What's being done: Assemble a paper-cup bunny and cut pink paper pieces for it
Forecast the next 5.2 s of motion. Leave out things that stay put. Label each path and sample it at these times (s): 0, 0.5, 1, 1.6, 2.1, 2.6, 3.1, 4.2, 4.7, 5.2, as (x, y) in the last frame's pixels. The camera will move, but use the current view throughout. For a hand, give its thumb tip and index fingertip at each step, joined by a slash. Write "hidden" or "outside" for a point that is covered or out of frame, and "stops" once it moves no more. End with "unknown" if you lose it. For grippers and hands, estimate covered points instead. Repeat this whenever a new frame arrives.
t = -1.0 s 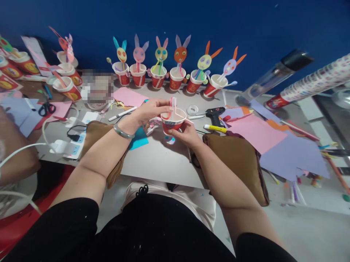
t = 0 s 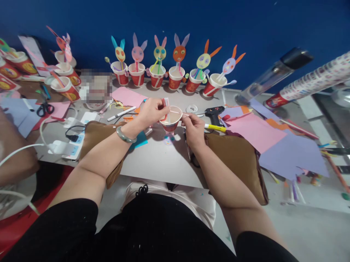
red paper cup with pink straws: (171, 120) (172, 122) (173, 124) (172, 125) (173, 124) (171, 122) (174, 121) (176, 126) (175, 126) (173, 123)
right hand: (181, 113)/(178, 116) (180, 113)/(183, 120) (181, 114)/(186, 115) (186, 113)/(184, 117) (184, 114)/(186, 117) (180, 117)/(179, 119) (185, 114)/(181, 116) (187, 121)/(184, 123) (186, 118)/(183, 117) (184, 116)/(182, 116)

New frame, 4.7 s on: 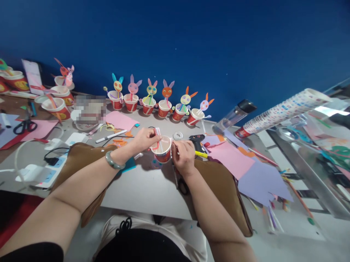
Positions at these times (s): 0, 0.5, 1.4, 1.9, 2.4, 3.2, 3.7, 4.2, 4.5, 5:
red paper cup with pink straws: (162, 151) (160, 148) (156, 148) (155, 150) (155, 148) (160, 146) (154, 143) (156, 151) stops
yellow glue stick: (200, 154) (200, 154) (200, 154) (200, 154) (200, 154) (200, 154) (192, 152) (193, 138) (174, 136) (161, 138)
left hand: (163, 136)/(156, 141) (160, 134)/(156, 139) (158, 134)/(154, 139) (158, 137)/(153, 141) (158, 136)/(155, 140) (163, 136)/(165, 136) (158, 130)/(160, 129) (162, 139)/(165, 140) (161, 137)/(163, 139) (158, 138)/(156, 141)
right hand: (172, 144)/(170, 143) (171, 143)/(169, 142) (165, 144)/(167, 145) (166, 145)/(165, 147) (164, 145)/(165, 151) (152, 154)/(162, 136) (193, 147)/(195, 145) (189, 139)/(194, 139) (172, 135)/(174, 130) (162, 141)/(159, 134)

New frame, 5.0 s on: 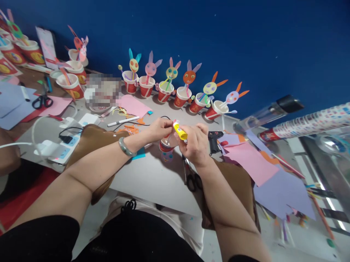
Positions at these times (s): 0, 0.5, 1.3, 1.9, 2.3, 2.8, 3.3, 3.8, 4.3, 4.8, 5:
yellow glue stick: (180, 131) (181, 131) (183, 131) (181, 133) (193, 131) (189, 128) (185, 131) (189, 126) (195, 124) (195, 123) (188, 126)
right hand: (178, 134)/(177, 126) (181, 132)/(180, 126) (180, 132)/(181, 126) (178, 134)/(178, 129) (185, 132)/(191, 126) (185, 130)/(188, 124) (180, 132)/(183, 126) (187, 127)/(191, 124) (191, 125)/(195, 122) (190, 126)/(194, 121) (185, 128)/(189, 124)

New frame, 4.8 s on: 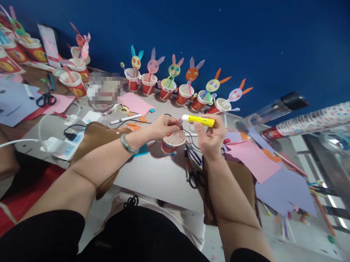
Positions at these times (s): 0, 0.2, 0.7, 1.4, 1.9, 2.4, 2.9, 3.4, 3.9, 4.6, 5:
yellow glue stick: (199, 120) (192, 123) (192, 123) (202, 120) (191, 125) (192, 124) (192, 126) (193, 125) (191, 126) (184, 129) (187, 130)
left hand: (180, 129)/(179, 132) (181, 128)/(178, 132) (180, 128)/(176, 132) (180, 128)/(178, 133) (179, 126)/(177, 130) (178, 125)/(176, 129) (179, 128)/(175, 132) (179, 129)/(174, 133) (177, 129)/(172, 132) (173, 127)/(173, 130) (174, 128)/(172, 131)
right hand: (194, 123)/(198, 118) (188, 125)/(192, 121) (188, 126)/(192, 121) (196, 123)/(201, 117) (188, 127)/(190, 122) (188, 128)/(188, 122) (185, 130)/(188, 124) (189, 127)/(189, 123) (188, 128)/(189, 124) (182, 130)/(183, 126) (184, 130)/(186, 127)

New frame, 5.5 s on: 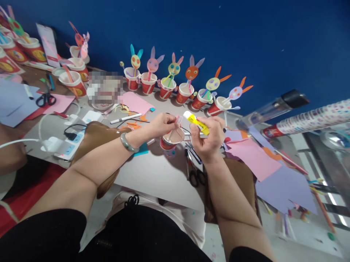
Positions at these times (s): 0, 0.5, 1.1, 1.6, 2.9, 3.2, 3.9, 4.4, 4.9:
yellow glue stick: (196, 122) (190, 126) (188, 127) (188, 126) (191, 126) (194, 124) (188, 125) (193, 123) (215, 113)
left hand: (179, 126)/(171, 129) (179, 128)/(178, 131) (179, 127)/(176, 131) (178, 127)/(176, 131) (180, 125)/(176, 129) (180, 127)/(177, 130) (178, 129)/(176, 132) (178, 127)/(176, 130) (175, 118)/(176, 121)
right hand: (191, 126)/(194, 120) (186, 127)/(188, 123) (185, 128)/(186, 125) (185, 128)/(185, 125) (189, 127)/(189, 124) (191, 126)/(192, 122) (186, 128)/(186, 124) (189, 126)/(190, 122) (211, 115)/(217, 112)

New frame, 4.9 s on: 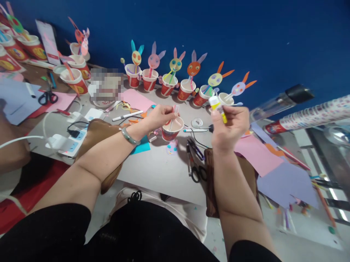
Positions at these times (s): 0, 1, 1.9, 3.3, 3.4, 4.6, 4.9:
red paper cup with pink straws: (172, 129) (172, 124) (172, 123) (172, 140) stops
yellow glue stick: (218, 108) (207, 135) (204, 135) stops
lilac paper bunny face with pink ears: (172, 148) (172, 148) (171, 148) (187, 122) (188, 121) (194, 112) (187, 117)
left hand: (177, 115)/(178, 117) (176, 108)/(176, 111) (175, 106)/(175, 109) (185, 129)/(182, 131) stops
right hand: (213, 111)/(219, 107) (201, 134)/(209, 132) (177, 141)/(176, 140) (193, 115)/(197, 113) (194, 113)/(199, 110) (193, 115)/(200, 117) (187, 120)/(194, 120)

